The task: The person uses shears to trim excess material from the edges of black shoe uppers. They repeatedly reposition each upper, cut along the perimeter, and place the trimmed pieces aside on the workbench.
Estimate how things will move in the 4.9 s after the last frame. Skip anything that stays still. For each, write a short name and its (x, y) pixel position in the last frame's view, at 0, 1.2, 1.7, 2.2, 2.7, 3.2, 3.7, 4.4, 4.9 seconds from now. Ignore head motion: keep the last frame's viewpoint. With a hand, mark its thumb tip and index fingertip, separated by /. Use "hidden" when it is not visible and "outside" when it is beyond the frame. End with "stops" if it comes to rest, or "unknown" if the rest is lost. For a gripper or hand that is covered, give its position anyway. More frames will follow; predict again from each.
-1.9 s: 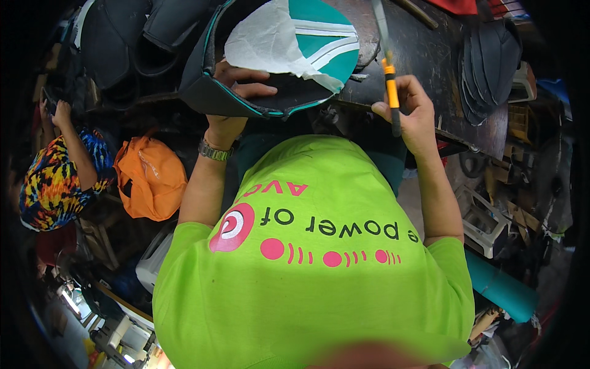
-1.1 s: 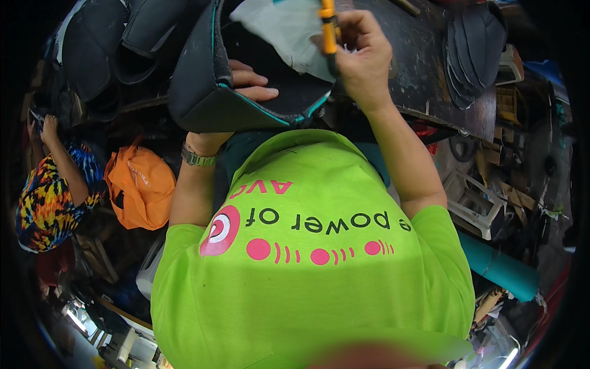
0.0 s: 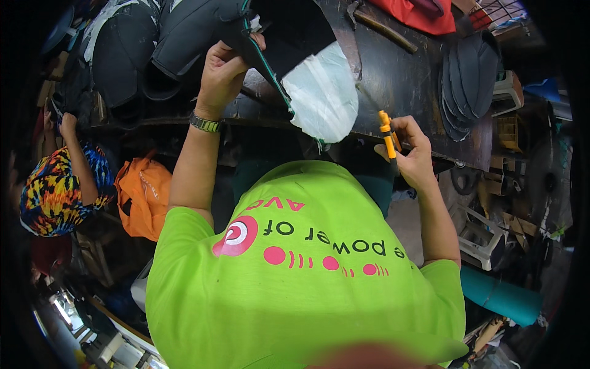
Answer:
orange and black shears: (383, 118) (388, 99) (385, 102) (383, 102) (379, 108) (381, 105) (409, 95) (357, 104) (349, 112)
black shoe upper with teal trim and white lining: (290, 55) (300, 31) (301, 33) (300, 34) (301, 39) (305, 43) (297, 39) (297, 67) (292, 72)
left hand: (249, 60)/(250, 50) (272, 51)/(275, 33) (272, 50)/(273, 35) (269, 50)/(272, 35) (272, 57)/(274, 43) (273, 60)/(275, 41) (271, 68)/(272, 53) (277, 95)/(298, 84) (270, 106)/(286, 93)
right hand: (374, 150)/(384, 127) (379, 135)/(405, 121) (374, 134)/(399, 126) (372, 136)/(397, 128) (367, 146)/(385, 128) (367, 139)/(391, 129) (387, 118)/(401, 119) (351, 125)/(362, 133) (346, 141)/(367, 141)

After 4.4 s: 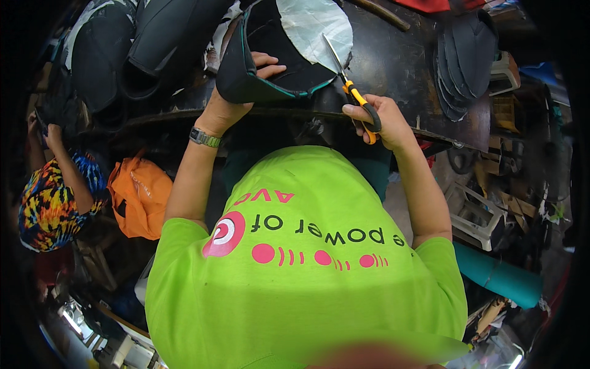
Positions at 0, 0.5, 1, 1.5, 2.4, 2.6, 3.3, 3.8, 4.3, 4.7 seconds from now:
orange and black shears: (348, 85) (340, 93) (336, 95) (349, 89) (358, 77) (360, 82) (351, 83) (376, 70) (381, 78) (372, 81)
black shoe upper with teal trim and white lining: (282, 50) (276, 55) (269, 64) (269, 64) (297, 50) (299, 52) (289, 45) (285, 44) (287, 53) (288, 57)
left hand: (263, 81)/(283, 67) (256, 92)/(271, 77) (204, 89)/(193, 69) (276, 30)/outside (303, 52)/(300, 49) (301, 53)/(297, 49) (263, 35)/(269, 30) (254, 66)/(269, 55) (303, 68)/(324, 43) (277, 73)/(304, 44)
right hand: (343, 108)/(355, 115) (338, 124)/(361, 124) (336, 127)/(365, 123) (349, 119)/(378, 116) (359, 110)/(385, 109) (364, 114)/(388, 109) (371, 110)/(382, 99) (375, 102)/(396, 101) (374, 109)/(393, 109) (369, 114)/(384, 113)

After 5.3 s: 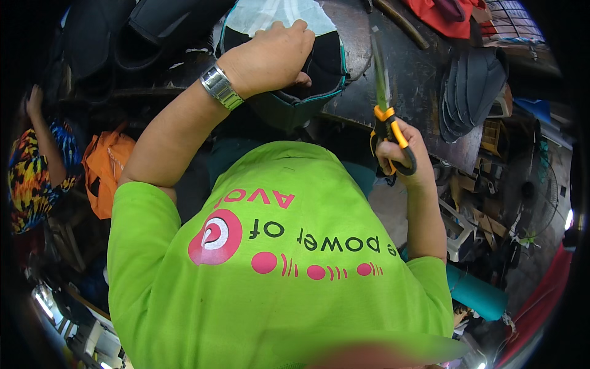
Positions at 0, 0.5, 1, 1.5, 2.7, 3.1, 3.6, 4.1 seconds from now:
orange and black shears: (383, 109) (349, 122) (334, 110) (328, 110) (320, 122) (320, 124) (318, 124) (330, 114)
black shoe upper with teal trim and white lining: (286, 57) (290, 60) (312, 52) stops
left hand: (304, 79)/(300, 42) (302, 78)/(293, 43) (266, 73)/(276, 65) (294, 72)/(290, 52) (300, 67)/(297, 64) (300, 67)/(294, 66) (301, 67)/(297, 67) (281, 47)/(290, 36)
right hand: (373, 146)/(373, 134) (347, 154)/(349, 157) (335, 141)/(336, 154) (333, 134)/(327, 153) (347, 140)/(312, 149) (348, 137)/(314, 162) (341, 142)/(313, 164) (343, 131)/(333, 151)

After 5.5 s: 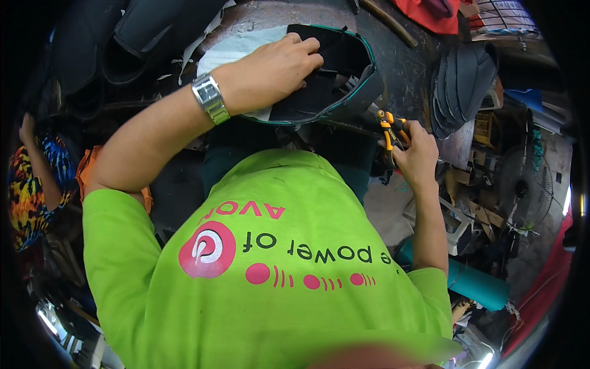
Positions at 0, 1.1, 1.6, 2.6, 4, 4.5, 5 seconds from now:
orange and black shears: (378, 113) (371, 99) (370, 104) (370, 102) (364, 98) (359, 108) (362, 111)
black shoe upper with teal trim and white lining: (295, 76) (295, 80) (297, 76) (300, 73) (300, 79) (299, 93) (303, 90)
small black fabric strip: hidden hidden hidden hidden hidden (261, 98) (272, 103)
left hand: (303, 78)/(316, 64) (330, 71)/(331, 62) (334, 72)/(332, 69) (339, 71)/(336, 69) (345, 72)/(342, 70) (285, 112)/(272, 101) (350, 57)/(359, 38)
right hand: (386, 141)/(405, 129) (391, 124)/(398, 105) (387, 128)/(400, 114) (388, 129)/(402, 118) (385, 125)/(392, 112) (363, 136)/(374, 118) (372, 142)/(389, 134)

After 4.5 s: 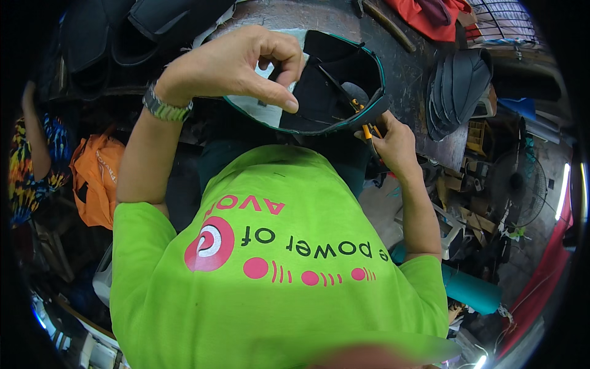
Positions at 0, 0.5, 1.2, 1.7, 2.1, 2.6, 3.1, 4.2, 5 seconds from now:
orange and black shears: (358, 107) (360, 109) (416, 92) (414, 79) (410, 79) (414, 70) (412, 64) (376, 115) (353, 140)
black shoe upper with teal trim and white lining: (306, 81) (305, 85) (303, 91) (299, 93) (299, 93) (300, 93) (300, 93) (285, 63) (287, 53)
small black fabric strip: (269, 85) (280, 90) stops
left hand: (292, 98)/(280, 88) (352, 56)/(362, 38) (354, 48)/(354, 42) (354, 49)/(354, 44) (355, 45)/(352, 41) (340, 29)/(350, 23) (334, 31)/(351, 20) (323, 90)/(316, 47) (285, 79)/(294, 64)
right hand: (361, 134)/(371, 117) (369, 139)/(386, 132) (426, 123)/(445, 112) (439, 110)/(443, 93) (432, 109)/(440, 96) (446, 99)/(448, 81) (444, 94)/(447, 79) (371, 138)/(372, 141) (359, 164)/(349, 157)

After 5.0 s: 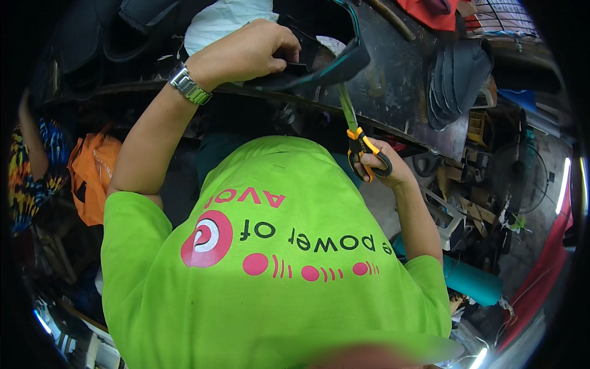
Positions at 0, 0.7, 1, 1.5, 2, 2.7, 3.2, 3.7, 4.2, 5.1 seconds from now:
orange and black shears: (354, 130) (340, 152) (338, 142) (337, 133) (333, 139) (334, 137) (326, 131) stops
black shoe upper with teal trim and white lining: (284, 42) (307, 67) (303, 78) (306, 78) (306, 79) (300, 79) stops
left hand: (282, 69)/(291, 54) (296, 79)/(296, 69) (290, 93)/(291, 80) (294, 92)/(297, 83) (284, 103)/(289, 97) (280, 97)/(288, 90) (280, 104)/(287, 96) (279, 100)/(285, 93) (276, 100)/(281, 92) (276, 98)/(281, 89)
right hand: (360, 155)/(349, 148) (354, 181)/(335, 162) (368, 171)/(335, 158) (375, 146)/(334, 156) (366, 150)/(326, 155) (369, 150)/(336, 161) (364, 138)/(329, 153) (355, 147)/(326, 155) (359, 140)/(330, 154) (364, 137)/(328, 152)

